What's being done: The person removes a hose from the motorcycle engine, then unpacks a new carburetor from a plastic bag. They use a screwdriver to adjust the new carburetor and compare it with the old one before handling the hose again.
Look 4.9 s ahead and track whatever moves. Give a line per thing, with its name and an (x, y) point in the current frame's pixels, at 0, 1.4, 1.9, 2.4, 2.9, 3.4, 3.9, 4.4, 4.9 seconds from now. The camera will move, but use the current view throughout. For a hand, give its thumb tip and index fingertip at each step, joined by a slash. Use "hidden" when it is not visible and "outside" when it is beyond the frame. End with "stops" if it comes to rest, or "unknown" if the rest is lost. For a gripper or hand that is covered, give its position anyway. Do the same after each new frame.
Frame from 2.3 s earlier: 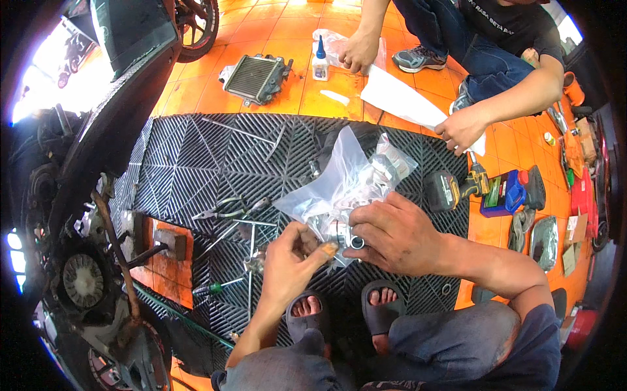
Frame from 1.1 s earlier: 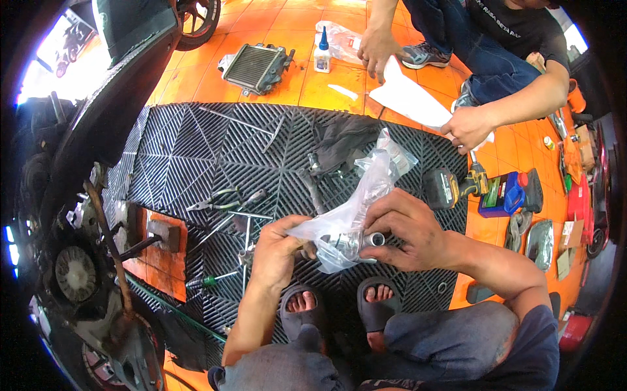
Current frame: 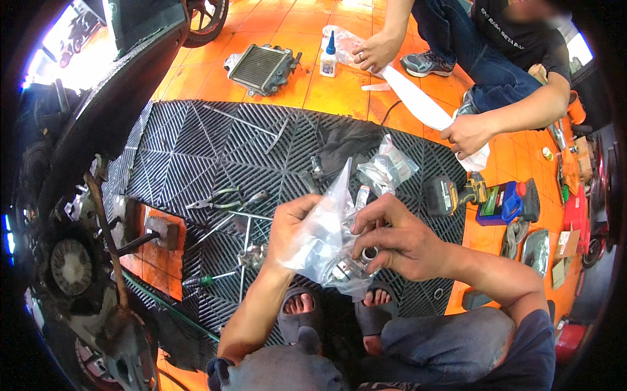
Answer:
shiny new metal engine part (carburetor): (351, 262) (336, 254) (341, 261) (350, 277) (346, 260) (336, 256) (332, 262) (329, 274) (363, 282)
clear plastic bag: (325, 235) (326, 223) (337, 231) (354, 247) (349, 222) (344, 224) (342, 233) (340, 241) (380, 243)
left hand: (329, 209)/(337, 208) (355, 276)/(340, 211) (358, 285)/(346, 220) (355, 291)/(356, 238) (366, 270)/(350, 225) (356, 276)/(338, 228) (351, 275)/(332, 234) (340, 296)/(326, 232) (337, 245)/(361, 239)
right hand: (366, 272)/(360, 253) (361, 255)/(361, 229) (366, 254)/(369, 242) (370, 271)/(369, 256) (363, 242)/(374, 232) (369, 216)/(381, 207) (354, 245)/(358, 227) (348, 235)/(355, 218) (395, 264)/(362, 235)

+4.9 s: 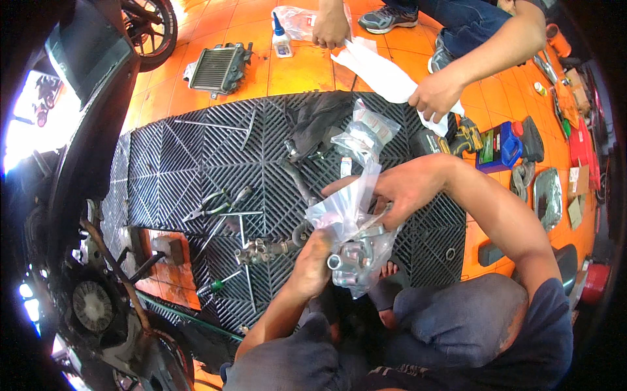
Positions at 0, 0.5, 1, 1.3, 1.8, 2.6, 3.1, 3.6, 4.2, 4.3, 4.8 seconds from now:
shiny new metal engine part (carburetor): (351, 261) (313, 243) (308, 242) (300, 230) (298, 240) (356, 164) (321, 165) (283, 206) (280, 187) (278, 186) (273, 170)
clear plastic bag: (353, 220) (300, 207) (288, 205) (291, 199) (290, 210) (241, 143) (224, 137) stops
left hand: (313, 229)/(345, 215) (276, 217)/(287, 215) (274, 217)/(278, 209) (282, 213)/(282, 203) (267, 208)/(290, 200) (234, 181)/(222, 171) (338, 223)/(303, 164) (244, 230)/(296, 177) (239, 229)/(234, 185) (231, 223)/(225, 185) (247, 201)/(253, 194)
right hand: (378, 238)/(340, 212) (353, 252)/(316, 233) (321, 267)/(302, 236) (309, 263)/(310, 240) (313, 271)/(314, 242) (381, 91)/(363, 119) (349, 144)/(343, 159) (327, 207)/(324, 199) (333, 200)/(326, 177) (328, 199)/(323, 177) (311, 145)/(301, 157)

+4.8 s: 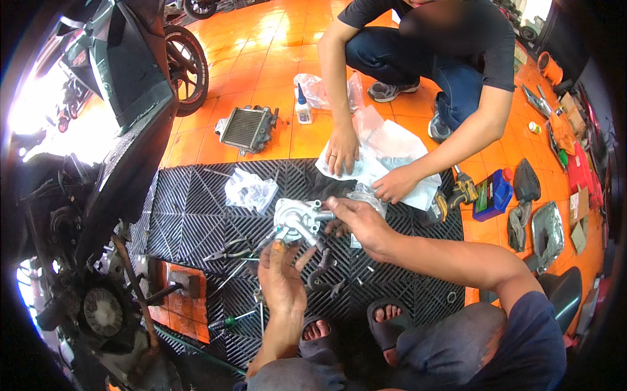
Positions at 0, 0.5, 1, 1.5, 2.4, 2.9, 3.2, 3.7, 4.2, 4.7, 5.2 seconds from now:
shiny new metal engine part (carburetor): (298, 222) (311, 229) (300, 230) (309, 201) (279, 268) (287, 272) (290, 274) (289, 277) (288, 282) (298, 287) (358, 324)
small silver sealant tube: (356, 240) (356, 240) (356, 240) (356, 240) (356, 240) (352, 228) (344, 233) (339, 244) (339, 256) (342, 253) (356, 264)
left hand: (276, 244)/(280, 240) (291, 252)/(295, 250) (281, 257)/(279, 251) (291, 218)/(287, 212) (252, 261)/(280, 247) (259, 265)/(286, 254) (263, 265)/(292, 256) (252, 263)/(289, 256) (246, 267)/(290, 263) (265, 269)/(308, 271) (365, 330)/(351, 319)
right hand: (329, 204)/(320, 213) (324, 207)/(325, 214) (319, 231)/(316, 211) (330, 185)/(323, 190) (381, 239)/(377, 233) (354, 233)/(360, 226) (349, 241)/(345, 232) (341, 254)/(335, 239) (343, 264)/(335, 250) (343, 256)/(336, 242) (366, 265)/(364, 256)

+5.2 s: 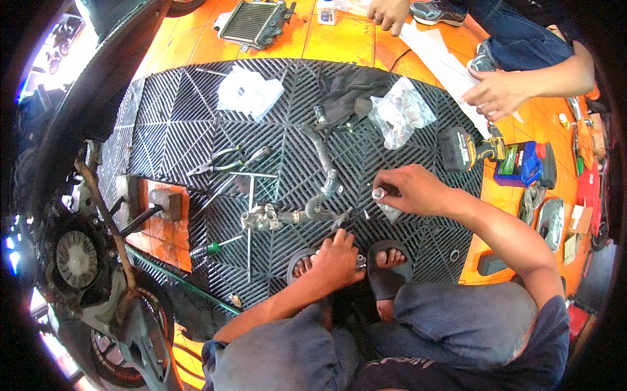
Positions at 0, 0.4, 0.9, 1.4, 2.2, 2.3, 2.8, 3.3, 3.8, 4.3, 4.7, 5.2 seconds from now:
small silver sealant tube: (385, 202) (330, 217) (226, 251) (230, 227) (229, 228) (229, 226) (231, 217) (240, 216) (238, 223) (235, 224) (239, 222) (233, 212)
long screwdriver with dark handle: (232, 178) (232, 178) (232, 178) (281, 114) (360, 188) (365, 179) (353, 165) (352, 161) (350, 175) (348, 171) (349, 175) (352, 176)
left hand: (364, 273)/(350, 256) (327, 232)/(315, 196) (229, 252)/(229, 231) (237, 234)/(229, 205) (236, 249)/(231, 205) (234, 247)/(232, 204) (244, 226)/(234, 198) (253, 214)/(237, 195) (246, 229)/(235, 203) (249, 232)/(237, 204) (245, 234)/(250, 203) (254, 215)/(227, 177)
right hand: (382, 199)/(381, 187) (332, 214)/(325, 199) (261, 163)/(254, 159) (349, 132)/(339, 131) (415, 177)/(380, 160) (421, 173)/(386, 155) (414, 166)/(381, 149) (427, 169)/(384, 149) (420, 175)/(376, 158) (417, 166)/(377, 152) (407, 173)/(375, 160) (410, 175)/(384, 162)

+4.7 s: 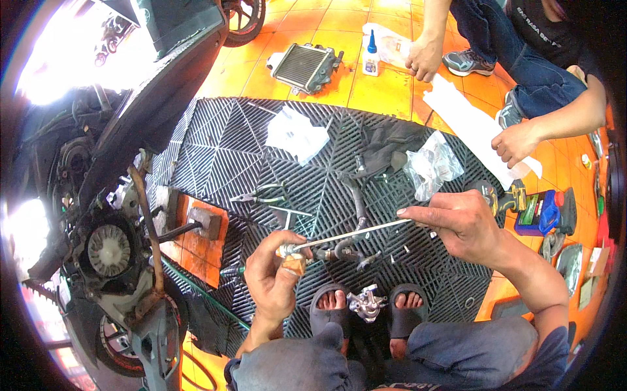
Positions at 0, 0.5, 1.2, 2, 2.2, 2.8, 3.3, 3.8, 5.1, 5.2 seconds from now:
small silver sealant tube: (286, 252) (282, 243) (285, 242) (292, 248) (294, 253) (279, 248) (257, 244) (253, 244) (292, 246) (301, 250)
long screwdriver with dark handle: (382, 226) (384, 228) (382, 227) (386, 231) (388, 234) (379, 235) (357, 242) (351, 241) (337, 193) (338, 196)
left hand: (292, 262)/(297, 238) (300, 248)/(281, 214) (305, 245)/(281, 215) (308, 250)/(284, 223) (310, 256)/(288, 229) (291, 243)/(271, 221) (273, 241)/(243, 223) (271, 239)/(239, 222) (315, 242)/(285, 239) (323, 244)/(290, 238)
right hand: (429, 225)/(404, 213) (431, 227)/(410, 215) (429, 228)/(407, 217) (432, 233)/(411, 220) (443, 233)/(416, 221) (431, 242)/(404, 228) (409, 255)/(380, 237) (398, 255)/(368, 232) (375, 229)/(360, 224) (373, 233)/(362, 228)

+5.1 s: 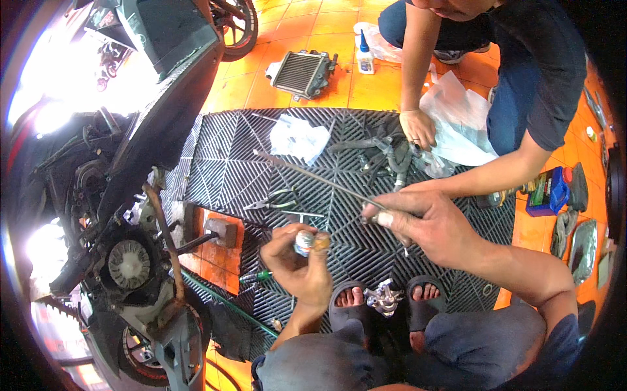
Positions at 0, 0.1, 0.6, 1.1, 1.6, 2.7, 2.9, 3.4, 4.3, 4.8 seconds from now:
small silver sealant tube: (305, 243) (313, 246) (345, 252) (353, 251) (358, 248) (348, 236) (341, 230) (347, 244) (302, 229) (311, 245)
long screwdriver with dark handle: (343, 190) (344, 192) (329, 230) (343, 194) (341, 200) (353, 190) (369, 176) (379, 224) (356, 228) (344, 223)
left hand: (326, 238)/(297, 237) (334, 240)/(301, 236) (356, 250)/(338, 241) (357, 251)/(351, 239) (360, 250)/(356, 237) (359, 238)/(344, 223) (351, 235)/(341, 218) (353, 239)/(355, 230) (294, 235)/(301, 208) (327, 250)/(316, 232)
right hand: (382, 220)/(368, 218) (380, 224)/(370, 221) (368, 253)/(367, 239) (371, 245)/(372, 245) (373, 250)/(377, 240) (382, 213)/(379, 208) (383, 212)/(383, 213) (389, 223)/(382, 194) (373, 231)/(372, 228) (344, 225)/(346, 217)

